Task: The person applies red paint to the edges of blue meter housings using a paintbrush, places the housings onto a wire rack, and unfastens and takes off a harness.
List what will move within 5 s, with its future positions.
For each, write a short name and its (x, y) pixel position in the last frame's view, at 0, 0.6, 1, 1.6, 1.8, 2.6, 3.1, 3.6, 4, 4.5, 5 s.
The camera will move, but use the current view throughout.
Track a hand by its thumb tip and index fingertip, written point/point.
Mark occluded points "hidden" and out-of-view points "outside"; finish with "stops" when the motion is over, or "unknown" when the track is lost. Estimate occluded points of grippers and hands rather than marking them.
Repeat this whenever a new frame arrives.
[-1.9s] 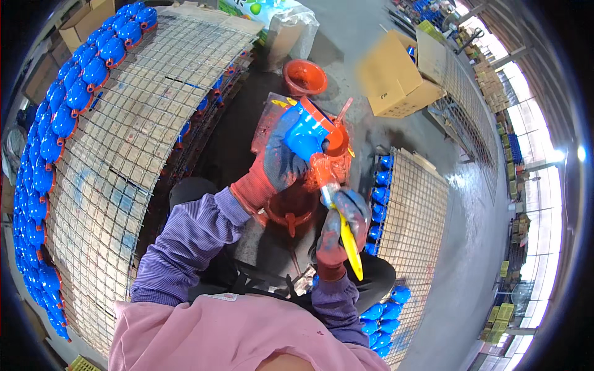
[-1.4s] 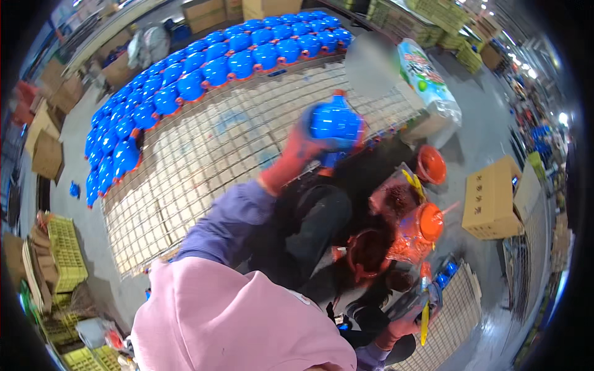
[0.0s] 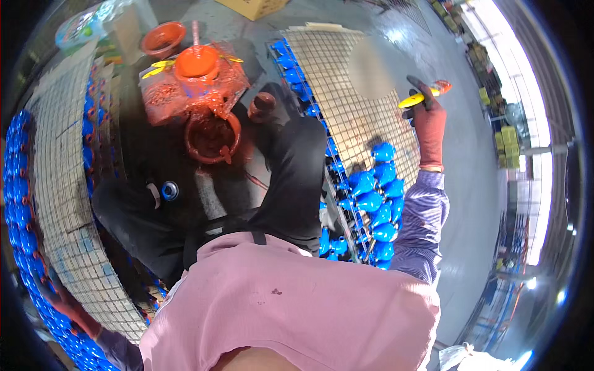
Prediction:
blue meter housing: (50, 288) (94, 344) stops
blue meter housing: (382, 153) (382, 153) (362, 115) (164, 82) (130, 82) (84, 78) (95, 72) (187, 106) (213, 120) (194, 94) (162, 80)
yellow-handled paintbrush: (424, 95) (371, 152) (378, 110) (239, 11) (208, 56) (211, 64) (219, 56) (257, 39) (256, 43) (246, 72) (221, 82)
left hand: (52, 275)/(38, 271) (132, 183)/(109, 156) (189, 129)/(182, 101) (136, 71)/(182, 55) (107, 84)/(140, 63) (64, 105)/(95, 72) (98, 87)/(110, 70) (202, 129)/(171, 82) (193, 118)/(202, 102) (209, 122)/(176, 71) (152, 89)/(171, 86)
right hand: (417, 102)/(413, 82) (364, 165)/(366, 150) (367, 114)/(371, 107) (218, 23)/(211, 3) (209, 60)/(197, 38) (205, 70)/(208, 64) (217, 62)/(215, 56) (254, 28)/(246, 36) (245, 43)/(243, 43) (219, 91)/(233, 63) (206, 109)/(214, 77)

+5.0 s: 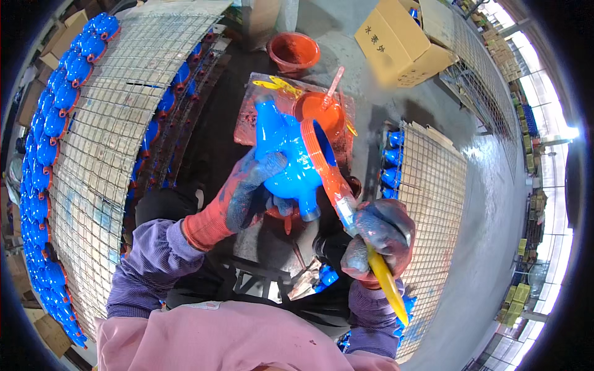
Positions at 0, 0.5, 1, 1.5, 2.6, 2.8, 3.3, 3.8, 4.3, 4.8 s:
blue meter housing: (293, 158) (282, 167) (297, 189) (302, 213) (286, 179) (271, 148) (298, 207) (299, 214) (294, 201) (283, 239)
yellow-handled paintbrush: (364, 241) (385, 195) (388, 174) (380, 183) (392, 173) (394, 166) (368, 167) (360, 180) (373, 195) (366, 185)
left hand: (273, 156)/(293, 154) (239, 136)/(313, 169) (298, 218)/(296, 159) (290, 230)/(307, 184) (259, 154)/(303, 160) (232, 148)/(267, 112) (307, 222)/(305, 181) (299, 231)/(305, 187) (300, 193)/(303, 171) (267, 210)/(326, 207)
right hand: (331, 263)/(358, 221) (387, 202)/(395, 181) (386, 161)/(379, 169) (365, 175)/(370, 179) (407, 180)/(391, 154) (417, 173)/(395, 149) (362, 161)/(361, 168) (340, 180)/(352, 177) (366, 186)/(374, 174) (398, 185)/(372, 163)

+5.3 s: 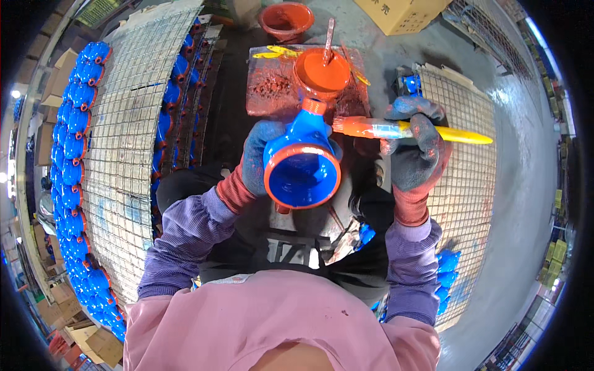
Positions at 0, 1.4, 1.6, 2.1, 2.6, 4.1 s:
blue meter housing: (302, 165) (107, 114) (81, 220) (90, 256) hidden (92, 267)
yellow-handled paintbrush: (408, 131) (360, 187) (359, 173) (337, 176) (269, 160) (270, 99)
left hand: (276, 131)/(329, 131) (116, 118)/(111, 99) (96, 215)/(78, 208) (103, 257)/(83, 248) (102, 238)/(77, 229) (245, 315)/(247, 303)
right hand: (413, 127)/(408, 113) (352, 174)/(351, 160) (350, 168)/(349, 157) (317, 174)/(316, 165) (272, 160)/(262, 144) (319, 328)/(315, 311)

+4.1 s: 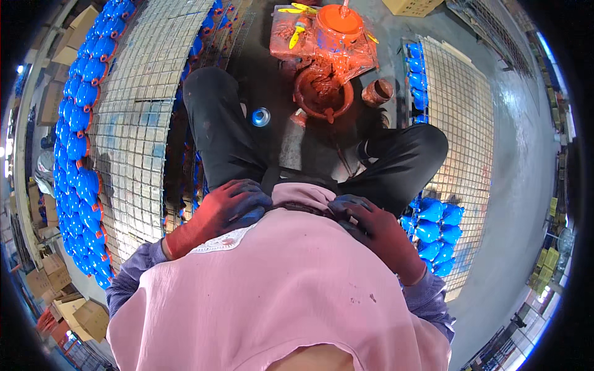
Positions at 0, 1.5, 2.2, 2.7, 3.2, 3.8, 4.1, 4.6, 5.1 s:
left hand: (259, 217)/(265, 198) (283, 230)/(294, 207) (287, 220)/(293, 178) (286, 232)/(304, 197) (291, 230)/(308, 182) (296, 226)/(311, 190) (279, 197)/(287, 169) (64, 220)/(67, 187) unknown
right hand: (346, 229)/(341, 206) (312, 224)/(309, 197) (297, 222)/(300, 200) (294, 226)/(303, 199) (297, 227)/(299, 195) (316, 223)/(316, 198) (337, 204)/(332, 194) (406, 229)/(390, 229) (386, 249)/(379, 239)

